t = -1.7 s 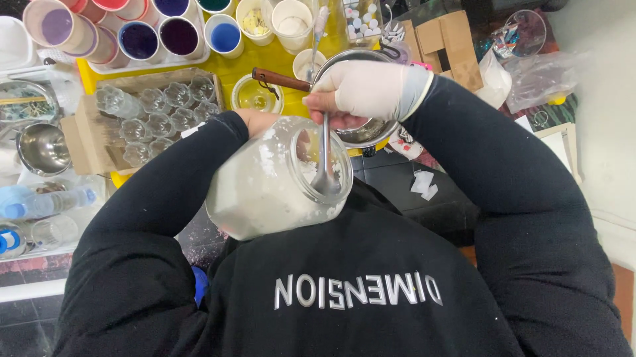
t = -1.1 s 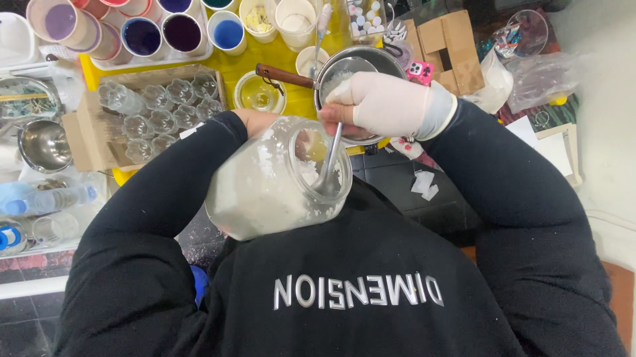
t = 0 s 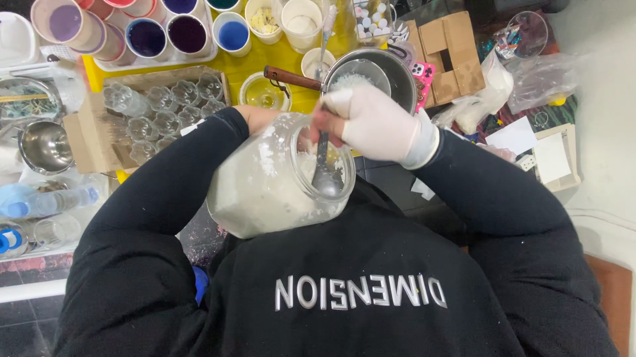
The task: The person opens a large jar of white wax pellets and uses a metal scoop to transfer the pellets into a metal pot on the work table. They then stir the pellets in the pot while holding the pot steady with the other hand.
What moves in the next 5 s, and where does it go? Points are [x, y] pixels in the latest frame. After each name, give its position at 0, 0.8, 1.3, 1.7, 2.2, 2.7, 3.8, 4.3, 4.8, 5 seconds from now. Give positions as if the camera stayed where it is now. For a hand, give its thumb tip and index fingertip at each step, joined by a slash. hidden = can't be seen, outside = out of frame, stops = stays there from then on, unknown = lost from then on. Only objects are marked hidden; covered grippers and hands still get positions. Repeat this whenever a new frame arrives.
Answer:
metal spoon: [322, 154] [322, 150] [304, 148] [308, 154] [313, 161] [327, 141] [372, 113] [376, 119] [366, 125] hidden
left hand: [300, 148]/[311, 143] [303, 146]/[309, 143] [287, 147]/[303, 142] [287, 141]/[300, 139] [290, 142]/[300, 141] [288, 142]/[303, 137] [282, 149]/[295, 147] [279, 143]/[291, 138] [284, 142]/[296, 141] [283, 147]/[296, 144]
right hand: [316, 124]/[317, 137] [306, 115]/[312, 138] [321, 162]/[306, 153] [307, 177]/[308, 170] [313, 147]/[308, 157] [335, 119]/[326, 132] [389, 110]/[384, 110] [390, 149]/[379, 140] [413, 122]/[405, 128] [324, 178]/[305, 169]

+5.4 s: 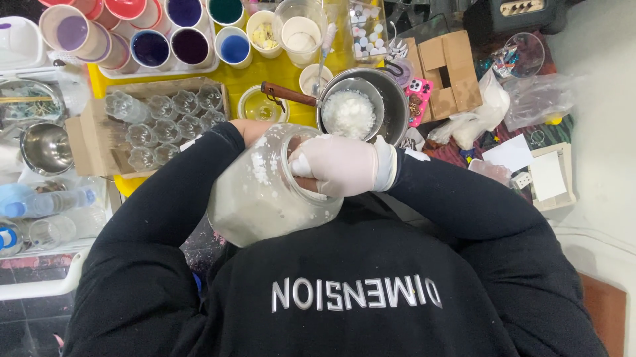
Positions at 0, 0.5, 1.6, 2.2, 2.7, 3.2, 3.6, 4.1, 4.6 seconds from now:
metal spoon: hidden hidden [381, 100] [376, 119] [378, 121] [387, 121] [366, 138] hidden hidden
right hand: [295, 187]/[297, 183] [298, 162]/[296, 173] [418, 70]/[401, 82] [388, 141]/[382, 134] [396, 152]/[381, 139] [410, 148]/[396, 142] [411, 134]/[400, 139] [307, 187]/[296, 180] [295, 170]/[291, 177]

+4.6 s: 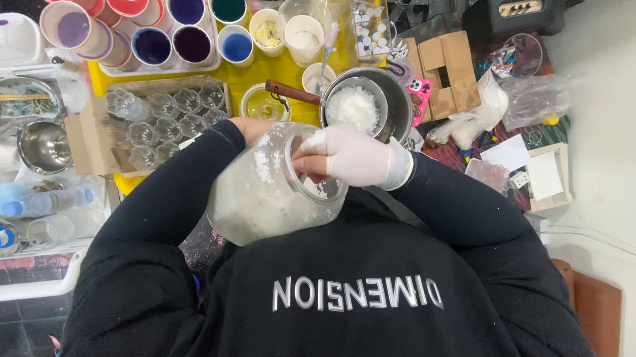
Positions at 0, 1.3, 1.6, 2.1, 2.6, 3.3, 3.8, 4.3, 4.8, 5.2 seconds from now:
metal spoon: hidden [396, 100] [390, 101] [377, 125] [383, 123] [382, 126] [399, 112] [390, 119] [318, 155] [275, 176]
left hand: [280, 151]/[293, 145] [278, 151]/[291, 144] [279, 150]/[293, 144] [281, 146]/[294, 141] [285, 139]/[296, 140] [282, 145]/[295, 140] [287, 138]/[297, 141] [292, 136]/[297, 147] [276, 150]/[287, 146] [268, 157]/[280, 151]
right hand: [299, 170]/[295, 177] [437, 77]/[422, 86] [418, 101]/[409, 103] [398, 156]/[382, 144] [396, 156]/[386, 147] [394, 158]/[386, 150] [409, 139]/[407, 133] [461, 118]/[444, 120] [301, 186]/[297, 180] [300, 176]/[264, 179]

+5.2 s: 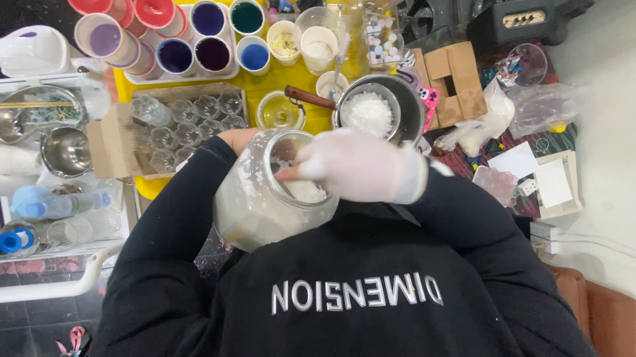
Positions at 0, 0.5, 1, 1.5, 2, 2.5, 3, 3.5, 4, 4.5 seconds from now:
large glass jar of white wax pellets: [275, 189] [232, 203] [219, 215] [219, 217] [215, 216] [226, 213] [249, 203] [249, 201] [241, 207] [240, 208]
metal spoon: [288, 177] [247, 196] [231, 209] [231, 213] [226, 212] [233, 206] hidden hidden hidden hidden
round glass lid with knob: [280, 112] [280, 112] [280, 112] [283, 128] [265, 146] [238, 159] [222, 195] [222, 202] [220, 207] [215, 207]
left hand: [280, 159]/[291, 154] [232, 159]/[245, 157] [206, 164]/[224, 160] [211, 174]/[228, 168] [210, 173]/[227, 171] [221, 170]/[237, 164] [237, 169]/[251, 158] [243, 170]/[257, 162] [244, 173]/[262, 162] [244, 172]/[261, 166]
right hand: [315, 174]/[281, 177] [308, 206]/[303, 191] [286, 147]/[265, 91] [275, 162]/[267, 105] [269, 130]/[266, 122] [264, 186]/[257, 124] [236, 251]/[258, 178] [243, 244]/[246, 167] [231, 231]/[214, 198] [198, 240]/[192, 161]

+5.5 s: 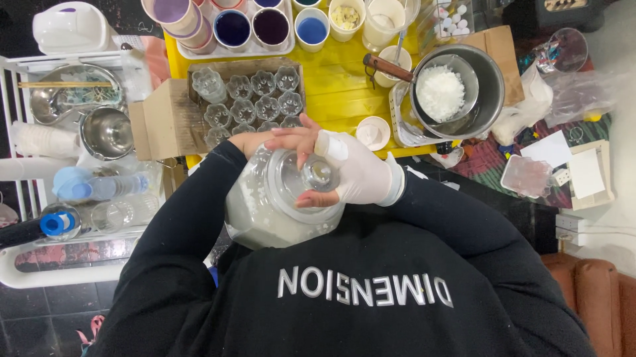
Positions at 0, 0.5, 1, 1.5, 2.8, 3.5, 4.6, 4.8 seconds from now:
large glass jar of white wax pellets: [284, 193] [295, 191] [334, 196] [404, 198] [579, 167] [539, 156] [534, 138] [534, 139]
round glass lid with knob: [307, 181] [332, 189] [392, 200] [493, 203] [596, 172] [551, 159] [549, 138] [549, 139]
left hand: [291, 167]/[303, 163] [295, 164]/[312, 156] [339, 146]/[345, 154] [334, 167]/[347, 167] [483, 169]/[468, 163] [494, 163]/[490, 164] [480, 163]/[471, 160] [480, 164]/[470, 159]
right hand: [301, 208]/[306, 170] [349, 230]/[282, 161] [407, 236]/[345, 200] [491, 241]/[447, 206] [563, 197]/[573, 160] [520, 161]/[549, 147] [522, 136]/[556, 141] [523, 135]/[561, 140]

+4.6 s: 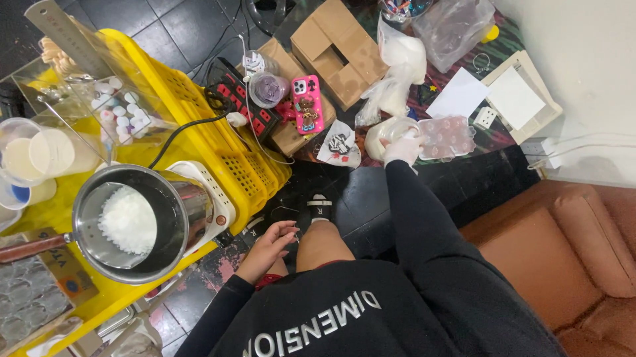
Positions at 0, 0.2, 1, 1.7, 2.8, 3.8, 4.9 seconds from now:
large glass jar of white wax pellets: [392, 139] [390, 141] [296, 193] stops
round glass lid with knob: [401, 136] [400, 138] [370, 160] stops
small metal pot with wooden handle: [119, 225] [119, 225] [119, 225] [171, 196] [145, 201] [135, 209] [109, 241]
probe thermometer: [107, 144] [107, 144] [107, 144] [107, 144] [107, 144] [134, 95] [123, 194]
left hand: [290, 234]/[294, 223] [289, 235]/[293, 223] [147, 305]/[167, 315] [88, 233]/[85, 216] [79, 246]/[78, 233] [76, 248]/[79, 237] [99, 227]/[111, 204]
right hand: [380, 142]/[417, 130] [378, 142]/[420, 128] [218, 189]/[226, 185] [107, 186]/[120, 173] [162, 122]/[157, 124] [133, 112]/[118, 111] [64, 238]/[52, 208]

